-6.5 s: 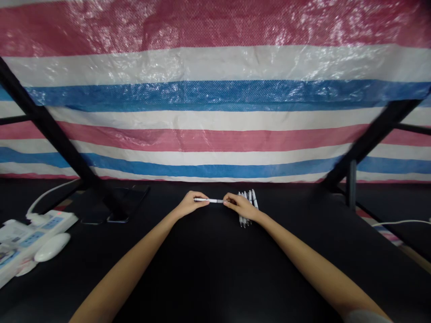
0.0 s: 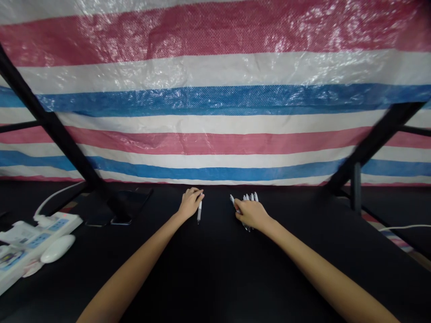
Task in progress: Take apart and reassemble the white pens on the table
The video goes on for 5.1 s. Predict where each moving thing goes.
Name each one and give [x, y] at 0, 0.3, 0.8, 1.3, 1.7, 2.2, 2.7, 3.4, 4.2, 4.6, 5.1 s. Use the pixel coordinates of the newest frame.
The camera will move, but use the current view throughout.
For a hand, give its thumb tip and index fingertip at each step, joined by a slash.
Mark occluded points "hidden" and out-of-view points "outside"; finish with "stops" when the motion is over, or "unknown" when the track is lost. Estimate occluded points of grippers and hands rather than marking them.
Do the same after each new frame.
white pen with gray grip: [237, 208] [230, 205] [222, 200] [221, 201] [221, 200] [221, 198] [221, 195] [221, 198] [220, 199] [219, 202] [215, 200]
left hand: [203, 195]/[206, 192] [203, 194]/[205, 186] [210, 200]/[212, 197] [209, 198]/[210, 196] [208, 197]/[209, 195] [203, 191]/[201, 204] [206, 194]/[205, 196] [206, 194]/[205, 199] [207, 195]/[205, 200] [206, 195]/[200, 205] [199, 187]/[197, 202]
right hand: [239, 212]/[238, 210] [235, 206]/[233, 200] [228, 197]/[232, 197] [229, 197]/[235, 201] [230, 196]/[236, 193] [229, 201]/[227, 198] [231, 198]/[229, 195] [229, 202]/[230, 198] [227, 199]/[226, 205] [226, 206]/[225, 203] [228, 204]/[229, 200]

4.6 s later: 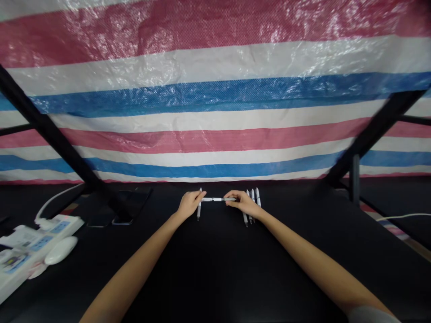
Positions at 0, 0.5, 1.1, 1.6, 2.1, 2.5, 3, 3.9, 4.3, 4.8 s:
white pen with gray grip: [218, 199] [214, 197] [209, 195] [207, 194] [213, 197] [219, 198] stops
left hand: [205, 192]/[200, 203] [198, 185]/[197, 199] [192, 182]/[192, 195] [192, 182]/[191, 195] [200, 186]/[195, 198] [206, 193]/[202, 199] [207, 193]/[202, 200] stops
right hand: [225, 202]/[224, 200] [227, 200]/[228, 197] [229, 199]/[229, 195] [230, 198]/[229, 195] [228, 200]/[227, 197] [226, 201]/[225, 198] [226, 202]/[225, 198] [226, 199]/[224, 200] [226, 196]/[228, 206] [226, 195]/[228, 208]

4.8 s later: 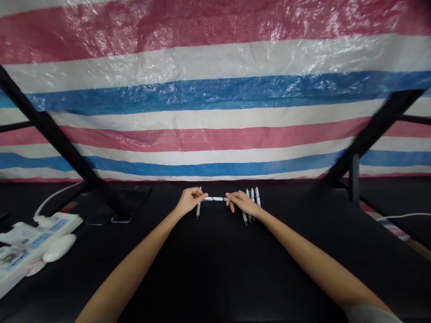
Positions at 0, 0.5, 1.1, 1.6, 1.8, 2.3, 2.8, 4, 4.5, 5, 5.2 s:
white pen with gray grip: [219, 199] [219, 199] [218, 199] [218, 200] [218, 200] [219, 200] [218, 201] [208, 196] [199, 204] [197, 202] [195, 202]
left hand: [208, 194]/[203, 198] [207, 193]/[202, 198] [207, 193]/[202, 198] [207, 193]/[202, 198] [207, 193]/[202, 198] [206, 193]/[202, 198] [206, 193]/[202, 198] [198, 183]/[197, 179] [199, 185]/[199, 182] [197, 184]/[198, 181] [196, 184]/[196, 182]
right hand: [225, 193]/[227, 206] [223, 198]/[226, 204] [223, 200]/[225, 204] [223, 203]/[225, 202] [224, 198]/[225, 205] [224, 198]/[226, 206] [223, 199]/[223, 203] [228, 190]/[224, 194] [231, 190]/[243, 192] [234, 187]/[249, 192] [238, 183]/[250, 191]

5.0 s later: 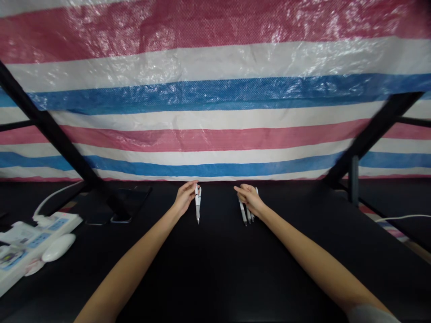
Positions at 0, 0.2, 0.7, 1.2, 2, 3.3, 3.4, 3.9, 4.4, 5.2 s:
white pen with gray grip: [242, 209] [242, 209] [242, 209] [242, 209] [242, 209] [242, 209] [242, 209] [242, 209] [242, 208] [241, 194]
left hand: [198, 184]/[198, 182] [196, 184]/[197, 182] [197, 185]/[197, 183] [197, 185]/[197, 184] [198, 185]/[197, 184] [205, 192]/[203, 181] [205, 193]/[204, 183] [206, 193]/[207, 188] stops
right hand: [235, 187]/[249, 192] [239, 184]/[250, 191] [242, 181]/[250, 191] [241, 182]/[251, 191] [244, 181]/[247, 188] [244, 184]/[250, 189] [244, 184]/[249, 189] [243, 183]/[248, 188] [240, 197]/[246, 199] [237, 191]/[241, 196]

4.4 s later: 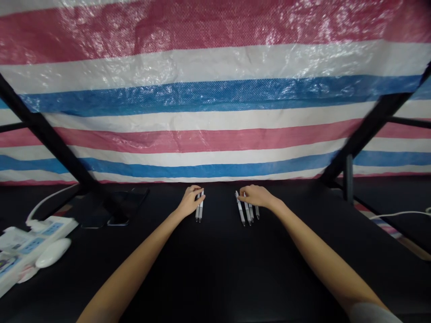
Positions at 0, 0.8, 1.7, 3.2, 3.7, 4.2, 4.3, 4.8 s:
white pen with gray grip: [240, 208] [238, 194] [220, 195] stops
right hand: [238, 197]/[244, 199] [235, 191]/[239, 196] [228, 197]/[222, 195] stops

